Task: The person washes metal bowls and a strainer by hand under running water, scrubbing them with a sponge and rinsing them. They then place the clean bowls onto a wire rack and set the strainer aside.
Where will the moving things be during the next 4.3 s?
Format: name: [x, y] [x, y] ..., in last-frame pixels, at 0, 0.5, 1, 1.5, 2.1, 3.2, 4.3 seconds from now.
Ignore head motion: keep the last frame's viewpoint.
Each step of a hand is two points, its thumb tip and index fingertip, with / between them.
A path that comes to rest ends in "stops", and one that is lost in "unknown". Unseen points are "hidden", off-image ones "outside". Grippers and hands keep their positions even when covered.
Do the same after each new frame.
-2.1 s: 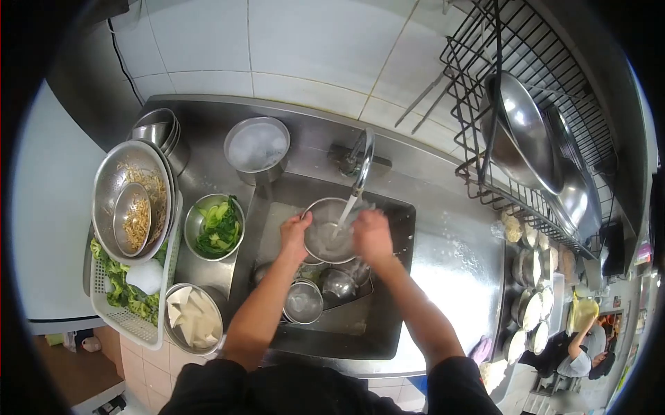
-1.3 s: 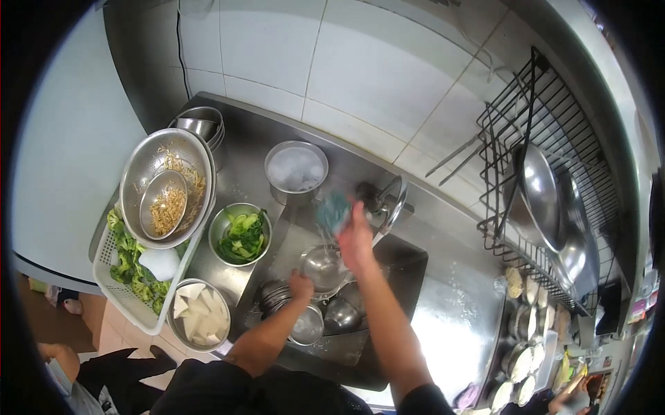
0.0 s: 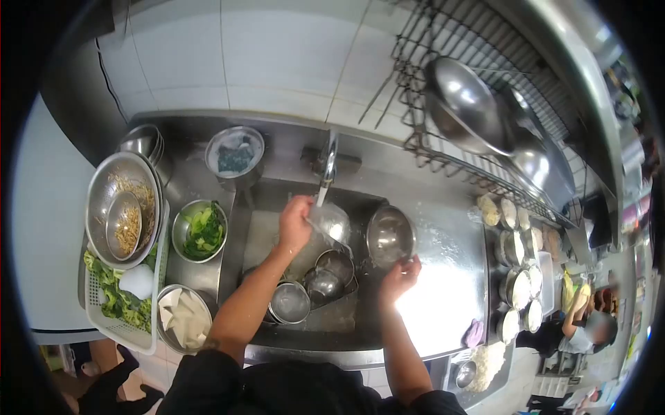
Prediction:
steel bowl: [391, 237] [336, 225] [319, 279] [307, 285] [322, 302] [392, 284] hidden
steel bowl: [328, 224] [312, 213] [301, 275] [289, 282] [303, 296] [346, 281] [472, 130]
wide steel mixing bowl: [468, 106] [468, 106] [467, 106] [575, 137] [582, 163] [614, 225] hidden
steel bowl: hidden hidden hidden hidden [311, 326] hidden [286, 300]
left hand: [305, 215]/[309, 207] [314, 228]/[309, 220] [297, 296]/[292, 284] [289, 306]/[281, 295] [299, 315]/[292, 302] [346, 284]/[325, 261] [299, 274]/[298, 263]
right hand: [400, 262]/[401, 267] [333, 260]/[361, 248] [490, 96]/[488, 82] [595, 148]/[589, 143] [594, 172]/[606, 155] [416, 339]/[443, 296] [445, 231]/[467, 198]

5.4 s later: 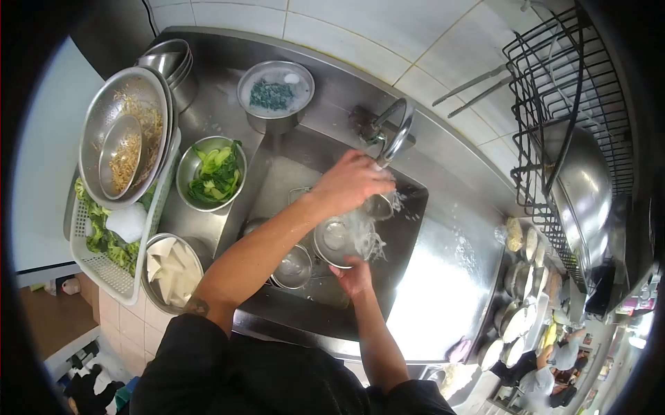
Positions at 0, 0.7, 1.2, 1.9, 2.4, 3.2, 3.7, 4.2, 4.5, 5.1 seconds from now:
steel bowl: [343, 239] [352, 196] [314, 180] [300, 249] [277, 253] [316, 212] [304, 240] [294, 264] [302, 228] [300, 206]
steel bowl: hidden hidden hidden hidden [324, 213] [342, 204] hidden hidden hidden hidden
steel bowl: hidden hidden hidden hidden hidden hidden [338, 193] [318, 214] [341, 190] hidden
left hand: [364, 186]/[391, 187] [329, 172]/[325, 172] [287, 180]/[282, 173] [290, 257]/[285, 245] [270, 268]/[265, 255] [312, 201]/[309, 197] [337, 197]/[343, 192] [273, 246]/[265, 248] [282, 222]/[280, 215] [296, 220]/[299, 216]
right hand: [347, 254]/[344, 247] [360, 196]/[359, 194] [329, 213]/[334, 211] [319, 213]/[317, 205] [340, 220]/[333, 214] [359, 208]/[358, 189] [340, 210]/[343, 211] [333, 192]/[324, 180] [350, 225]/[355, 203] [354, 200]/[361, 194]

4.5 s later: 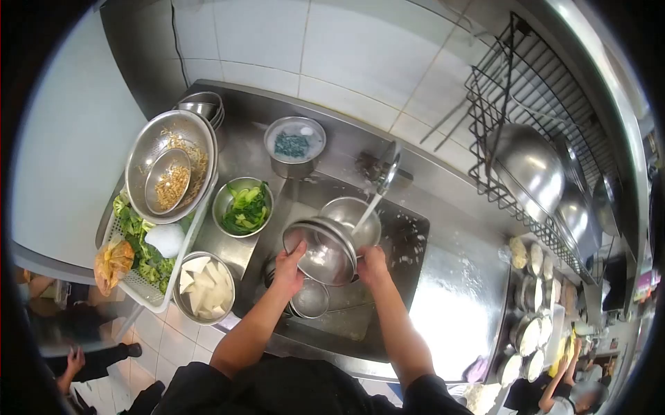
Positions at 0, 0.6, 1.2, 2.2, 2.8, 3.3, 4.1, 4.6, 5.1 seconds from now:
steel bowl: [320, 250] [317, 240] [303, 280] [297, 279] [294, 280] [576, 187] [551, 187] [539, 173] [534, 168]
small mesh strainer: [354, 279] [354, 279] [336, 257] [340, 268] [344, 217] [481, 300] hidden hidden hidden
steel bowl: hidden hidden hidden hidden hidden [332, 329] [332, 329] [332, 329] [309, 298]
left hand: [303, 245]/[302, 241] [315, 251]/[317, 248] [299, 284]/[307, 282] [302, 274]/[306, 268] [302, 267]/[305, 257] [606, 216]/[648, 239] [559, 216]/[589, 191] [531, 222]/[567, 201] [316, 280]/[320, 272]
right hand: [360, 249]/[364, 232] [364, 233]/[370, 229] [348, 259]/[345, 247] [356, 270]/[362, 271] [357, 230]/[358, 228] [494, 328]/[504, 312] [558, 258]/[589, 246] [538, 233]/[586, 204] [374, 281]/[374, 277]

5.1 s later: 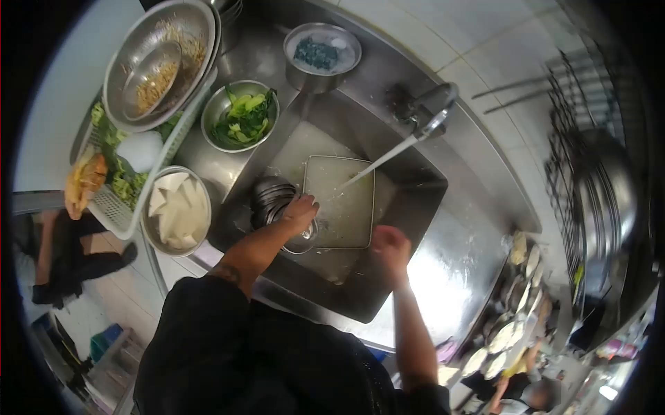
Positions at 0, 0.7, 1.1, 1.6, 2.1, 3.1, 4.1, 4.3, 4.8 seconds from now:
steel bowl: [296, 232] [361, 188] [385, 180] [622, 260] hidden hidden hidden hidden hidden
steel bowl: hidden [292, 235] [292, 235] [315, 214] [340, 178] hidden hidden hidden hidden
steel bowl: hidden hidden hidden hidden [287, 233] [375, 170] [617, 180] stops
steel bowl: hidden hidden hidden hidden hidden [280, 239] [372, 191] [379, 166] [545, 216]
left hand: [309, 213]/[315, 205] [355, 169]/[356, 161] [295, 235]/[306, 211] [332, 215]/[337, 213] [325, 189]/[316, 177] [354, 163]/[357, 148] [362, 191]/[365, 190] [339, 158]/[342, 154] [293, 215]/[296, 210]
right hand: [376, 234]/[376, 229] [345, 209]/[345, 212] [401, 205]/[406, 166] [602, 297]/[636, 279] [395, 215]/[420, 198] [456, 198]/[480, 196] unknown

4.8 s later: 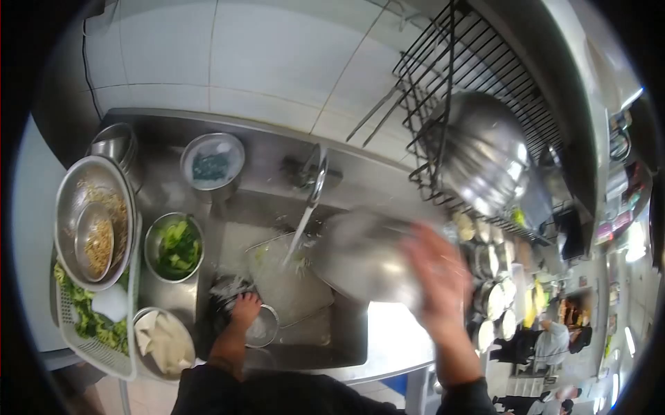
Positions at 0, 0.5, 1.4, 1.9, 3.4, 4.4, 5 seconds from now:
steel bowl: [369, 259] [474, 149] hidden hidden hidden hidden hidden
steel bowl: [258, 326] [280, 271] [545, 269] hidden hidden hidden hidden
steel bowl: hidden [260, 330] [254, 318] [300, 250] [339, 271] [476, 123] hidden
steel bowl: hidden hidden hidden hidden hidden [237, 318] [269, 230]
left hand: [255, 307]/[257, 301] [281, 242]/[280, 239] [260, 309]/[263, 303] [274, 245]/[272, 239] [325, 270]/[337, 258] [261, 328]/[261, 323] [285, 285]/[277, 279]
right hand: [411, 266]/[409, 232] [524, 132]/[542, 99] [558, 283]/[585, 273] [471, 228]/[476, 215] [383, 297]/[388, 286] [302, 284]/[303, 278] [294, 231]/[294, 212]

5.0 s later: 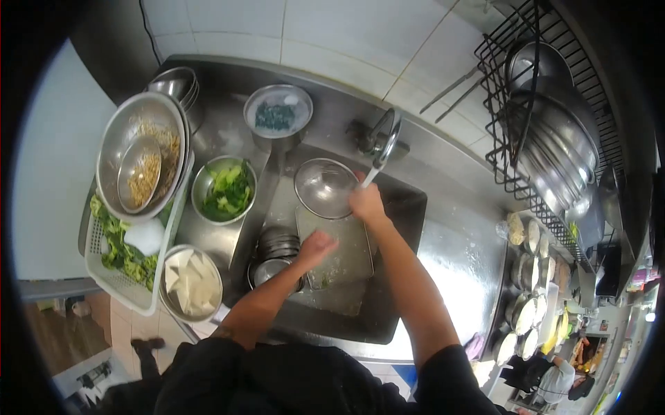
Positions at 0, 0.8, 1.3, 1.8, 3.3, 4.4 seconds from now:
steel bowl: [326, 188] [618, 151] hidden hidden hidden hidden
steel bowl: [273, 276] [321, 240] [330, 225] [584, 278] [557, 123] [557, 123]
stack of small steel bowls: [277, 246] [277, 246] [277, 246] [273, 244] [347, 207] [348, 211]
small steel bowl: hidden hidden hidden hidden [366, 186] [581, 193]
left hand: [331, 247]/[324, 240] [331, 234]/[334, 230] [330, 250]/[326, 242] [291, 267]/[292, 261] [335, 223]/[339, 218] [329, 229]/[333, 227]
right hand: [352, 194]/[356, 175] [617, 207]/[642, 184] [352, 231]/[363, 216] [592, 299]/[601, 269] [389, 197]/[387, 184] [568, 209]/[588, 168]

